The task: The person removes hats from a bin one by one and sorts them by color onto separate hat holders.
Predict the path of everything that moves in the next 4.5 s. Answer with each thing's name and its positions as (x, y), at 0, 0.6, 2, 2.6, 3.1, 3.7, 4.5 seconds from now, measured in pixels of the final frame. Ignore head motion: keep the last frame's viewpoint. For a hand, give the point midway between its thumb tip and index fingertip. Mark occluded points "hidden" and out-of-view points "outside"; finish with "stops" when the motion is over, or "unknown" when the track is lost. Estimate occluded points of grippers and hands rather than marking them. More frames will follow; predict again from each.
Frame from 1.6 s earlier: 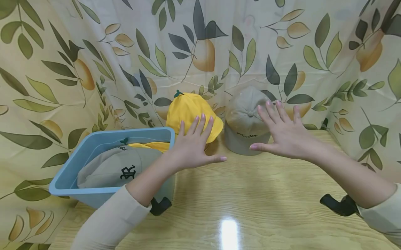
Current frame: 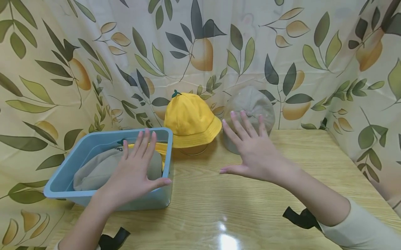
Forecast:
blue plastic bin: (113, 169) (113, 169) (113, 169) (113, 169) (118, 169) (121, 169) (126, 171)
gray baseball cap with black letter R: (111, 169) (111, 169) (111, 169) (111, 169) (120, 171) (123, 170) (128, 172)
left hand: (170, 157) (139, 157) (83, 167) (84, 172) (90, 177) (93, 181) (99, 184)
right hand: (229, 146) (207, 150) (158, 170) (154, 172) (153, 176) (156, 179) (163, 184)

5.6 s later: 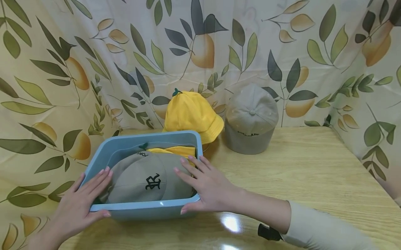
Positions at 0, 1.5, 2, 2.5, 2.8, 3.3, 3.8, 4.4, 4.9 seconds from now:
blue plastic bin: (145, 174) (175, 175) (188, 174) (195, 173) (201, 173) (211, 173) (220, 173) (231, 173) (235, 173)
gray baseball cap with black letter R: (147, 178) (176, 178) (188, 177) (195, 176) (201, 176) (210, 176) (218, 176) (229, 175) (233, 175)
left hand: (120, 194) (152, 191) (165, 189) (174, 188) (179, 188) (190, 187) (199, 187) (211, 187) (215, 187)

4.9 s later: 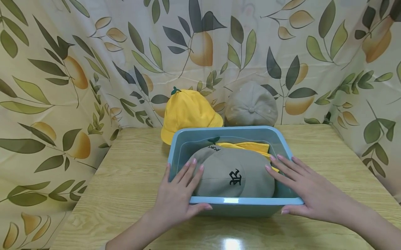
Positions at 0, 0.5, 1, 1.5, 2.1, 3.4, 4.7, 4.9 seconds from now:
gray baseball cap with black letter R: (232, 173) (232, 173) (232, 173) (232, 173) (232, 173) (235, 172) (236, 147) (238, 146)
left hand: (214, 186) (212, 186) (214, 174) (219, 153) (225, 151) (225, 164) (222, 125) (224, 122)

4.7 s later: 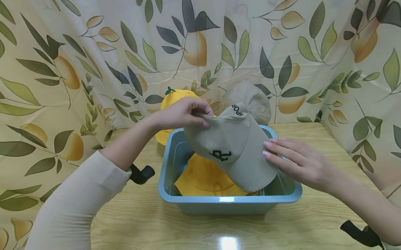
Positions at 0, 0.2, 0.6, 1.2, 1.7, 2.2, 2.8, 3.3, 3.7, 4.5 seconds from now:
gray baseball cap with black letter R: (231, 146) (232, 145) (236, 143) (243, 130) (244, 87) (247, 65) (249, 51) (249, 62) (246, 82) (248, 101)
left hand: (216, 124) (218, 122) (223, 113) (234, 105) (248, 124) (236, 90) (239, 72) (240, 80) (241, 99) (241, 120)
right hand: (277, 158) (277, 157) (279, 162) (290, 137) (295, 98) (294, 76) (286, 63) (282, 74) (279, 94) (281, 120)

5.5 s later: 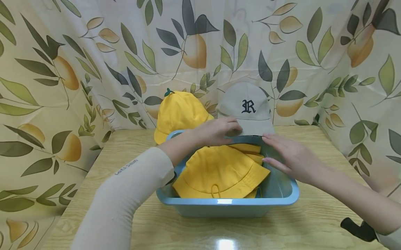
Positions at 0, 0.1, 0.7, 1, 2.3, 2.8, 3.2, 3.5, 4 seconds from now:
yellow bucket hat with green sprout: (218, 172) (218, 172) (218, 172) (218, 172) (218, 177) (214, 173) (211, 167) (213, 160) (221, 156)
left hand: (244, 138) (247, 139) (261, 151) (263, 163) (251, 171) (241, 161) (231, 150) (224, 141) (225, 135)
right hand: (269, 150) (268, 156) (271, 188) (272, 189) (270, 187) (270, 187) (270, 186) (269, 179) (249, 135)

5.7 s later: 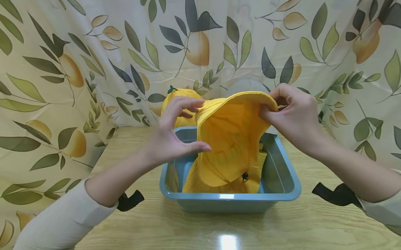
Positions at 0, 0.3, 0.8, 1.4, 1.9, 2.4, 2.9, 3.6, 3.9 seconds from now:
yellow bucket hat with green sprout: (231, 137) (228, 131) (223, 106) (197, 65) (165, 47) (148, 51) (150, 74) (178, 90) (180, 102)
left hand: (214, 124) (201, 129) (179, 130) (156, 98) (126, 78) (114, 80) (120, 95) (156, 110) (159, 119)
right hand: (272, 106) (273, 100) (280, 91) (259, 69) (231, 48) (210, 60) (202, 79) (221, 94) (220, 104)

